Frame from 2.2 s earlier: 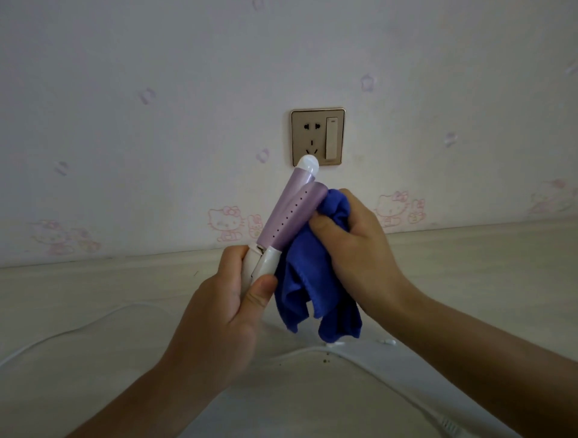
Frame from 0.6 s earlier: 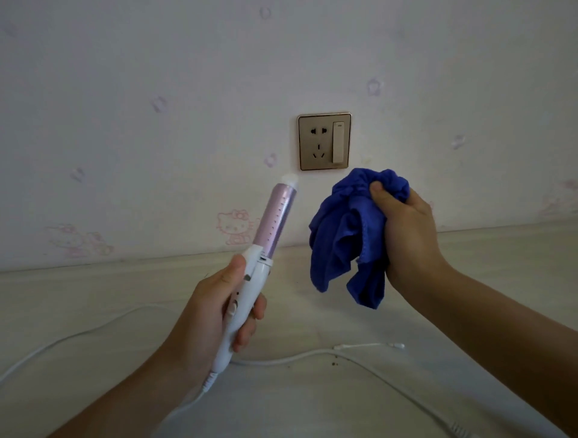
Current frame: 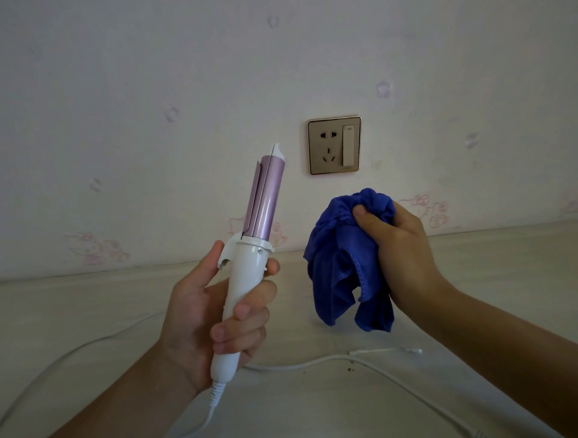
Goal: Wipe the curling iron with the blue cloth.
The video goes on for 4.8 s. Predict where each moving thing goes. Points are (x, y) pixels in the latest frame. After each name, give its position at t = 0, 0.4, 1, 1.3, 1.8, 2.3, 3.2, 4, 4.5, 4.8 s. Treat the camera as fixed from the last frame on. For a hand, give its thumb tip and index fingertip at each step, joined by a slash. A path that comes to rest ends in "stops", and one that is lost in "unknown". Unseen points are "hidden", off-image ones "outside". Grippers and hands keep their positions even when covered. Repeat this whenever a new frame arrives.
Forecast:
white and purple curling iron: (251, 256) (257, 261) (293, 274) (295, 277) (285, 254) (288, 255) (290, 260) (291, 255) (279, 255) (285, 256)
blue cloth: (344, 255) (345, 257) (366, 232) (364, 238) (335, 287) (336, 288) (357, 253) (358, 248) (336, 295) (356, 250)
left hand: (232, 245)/(280, 270) (240, 250)/(284, 276) (283, 284)/(302, 289) (297, 298)/(301, 287) (292, 273)/(291, 260) (295, 278)/(291, 264) (302, 286)/(296, 293) (302, 280)/(292, 285) (291, 278)/(288, 282) (297, 280)/(289, 286)
right hand: (357, 204)/(349, 208) (356, 206)/(347, 210) (378, 180)/(376, 179) (366, 190)/(368, 187) (322, 236)/(315, 230) (319, 239)/(312, 236) (350, 196)/(341, 196) (356, 187)/(349, 185) (313, 243)/(304, 240) (349, 192)/(342, 186)

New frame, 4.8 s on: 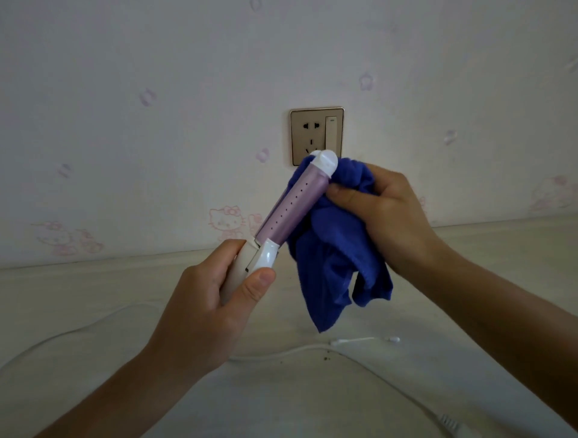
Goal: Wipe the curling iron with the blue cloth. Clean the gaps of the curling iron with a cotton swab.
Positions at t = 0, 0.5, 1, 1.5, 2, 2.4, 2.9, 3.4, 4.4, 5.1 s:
white and purple curling iron: (261, 246) (260, 255) (263, 254) (248, 263) (219, 294) (212, 295) (209, 299) stops
blue cloth: (333, 240) (310, 304) (317, 287) (331, 250) (438, 259) (425, 280) (453, 278) stops
white cotton swab: (365, 339) (365, 339) (365, 339) (365, 339) (365, 339) (365, 339) (365, 339) (382, 341) (323, 322) (322, 330)
left hand: (272, 270)/(266, 276) (269, 275)/(265, 281) (271, 279)/(267, 281) (254, 287)/(247, 286) (234, 316)/(225, 281) (234, 315)/(215, 277) (363, 315)/(353, 304) (361, 323)/(355, 324) (314, 314)/(314, 330) (317, 314)/(308, 327)
right hand: (329, 183)/(322, 177) (288, 246)/(285, 250) (304, 231)/(297, 232) (337, 191)/(330, 193) (443, 233)/(443, 215) (439, 279)/(427, 264) (400, 322)/(387, 307) (385, 325)/(386, 326) (326, 311)/(338, 327) (326, 312)/(339, 334)

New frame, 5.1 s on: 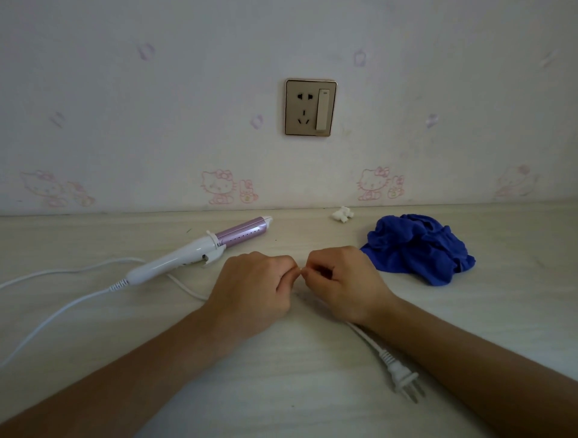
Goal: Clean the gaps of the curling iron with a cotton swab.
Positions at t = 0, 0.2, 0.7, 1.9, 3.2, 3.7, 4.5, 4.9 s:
white and purple curling iron: (201, 248) (201, 248) (205, 248) (250, 241) (242, 246) (238, 246) (242, 253) (245, 252)
white cotton swab: (301, 271) (296, 270) (280, 243) (272, 248) (261, 261) (256, 272) (262, 255) (267, 253)
left hand: (298, 266)/(289, 278) (296, 273)/(281, 285) (225, 260)/(209, 247) (257, 225)/(259, 245) (251, 221)/(258, 244) (244, 217)/(257, 236) (241, 229)/(263, 252) (250, 222)/(271, 249)
right hand: (305, 266)/(315, 285) (300, 269)/(293, 277) (288, 241)/(281, 245) (279, 247)/(267, 246) (268, 261)/(259, 262) (262, 272)/(245, 269) (272, 255)/(260, 252) (276, 253)/(265, 251)

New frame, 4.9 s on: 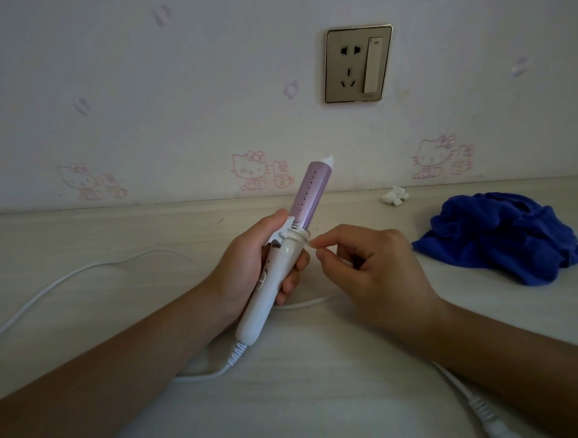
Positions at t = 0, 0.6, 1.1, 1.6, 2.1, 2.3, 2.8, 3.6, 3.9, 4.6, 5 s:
white cotton swab: (312, 247) (308, 256) (306, 261) (295, 295) (298, 296) (304, 280) (307, 268) (312, 263) (307, 267) (290, 304) (297, 287)
left hand: (289, 210)/(315, 241) (286, 209)/(313, 253) (274, 207)/(307, 239) (260, 207)/(299, 240) (284, 209)/(298, 232) (295, 215)/(310, 240) (300, 229)/(311, 244) (283, 236)/(310, 235) (282, 238)/(308, 235) (280, 231)/(300, 237) (302, 225)/(300, 232)
right hand: (322, 247)/(308, 243) (317, 254)/(305, 256) (310, 259)/(303, 269) (300, 292)/(292, 295) (303, 293)/(296, 300) (311, 276)/(301, 281) (312, 266)/(306, 276) (314, 259)/(306, 264) (312, 262)/(301, 266) (295, 305)/(287, 309) (300, 286)/(288, 289)

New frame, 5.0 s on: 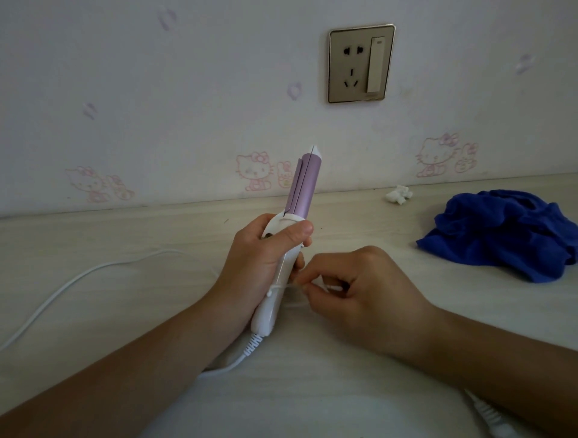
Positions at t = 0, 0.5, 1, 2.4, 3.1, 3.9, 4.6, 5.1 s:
white and purple curling iron: (288, 240) (289, 240) (301, 245) (297, 242) (299, 244) (296, 248) (296, 251) (290, 249)
white cotton swab: (303, 285) (331, 236) (333, 234) (312, 276) (315, 266) (321, 249) (317, 268) (308, 283)
left hand: (308, 225)/(305, 231) (300, 213)/(306, 218) (300, 221)/(314, 233) (303, 228)/(310, 232) (306, 218)/(315, 227) (290, 218)/(324, 245) (305, 218)/(316, 241) (289, 212)/(319, 239)
right hand: (306, 284)/(295, 287) (339, 235)/(327, 235) (339, 230)/(329, 229) (316, 274)/(300, 279) (318, 263)/(306, 269) (329, 247)/(320, 248) (320, 266)/(308, 272) (309, 282)/(296, 282)

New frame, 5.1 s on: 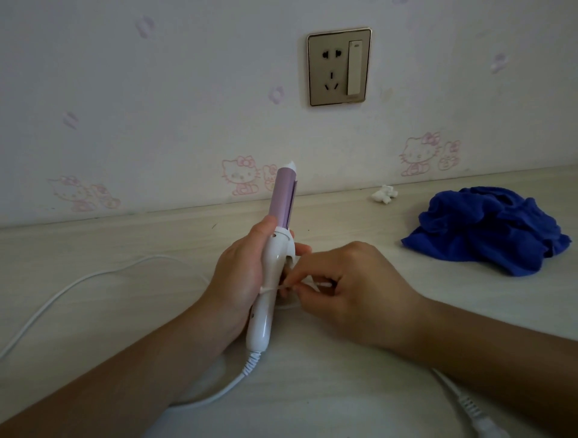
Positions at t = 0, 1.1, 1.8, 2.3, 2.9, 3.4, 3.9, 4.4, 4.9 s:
white cotton swab: (294, 286) (309, 256) (314, 254) (323, 248) (304, 272) (309, 262) (305, 256) (300, 264) (299, 279)
left hand: (273, 216)/(303, 242) (269, 220)/(303, 247) (269, 230)/(296, 242) (271, 228)/(300, 249) (260, 226)/(294, 230) (282, 227)/(295, 228) (279, 218)/(300, 224) (279, 227)/(299, 231) (276, 223)/(300, 225)
right hand: (294, 286)/(282, 286) (313, 252)/(299, 252) (315, 248)/(305, 254) (327, 244)/(322, 252) (308, 267)/(301, 273) (313, 259)/(303, 264) (311, 253)/(302, 254) (301, 263)/(298, 271) (300, 280)/(295, 285)

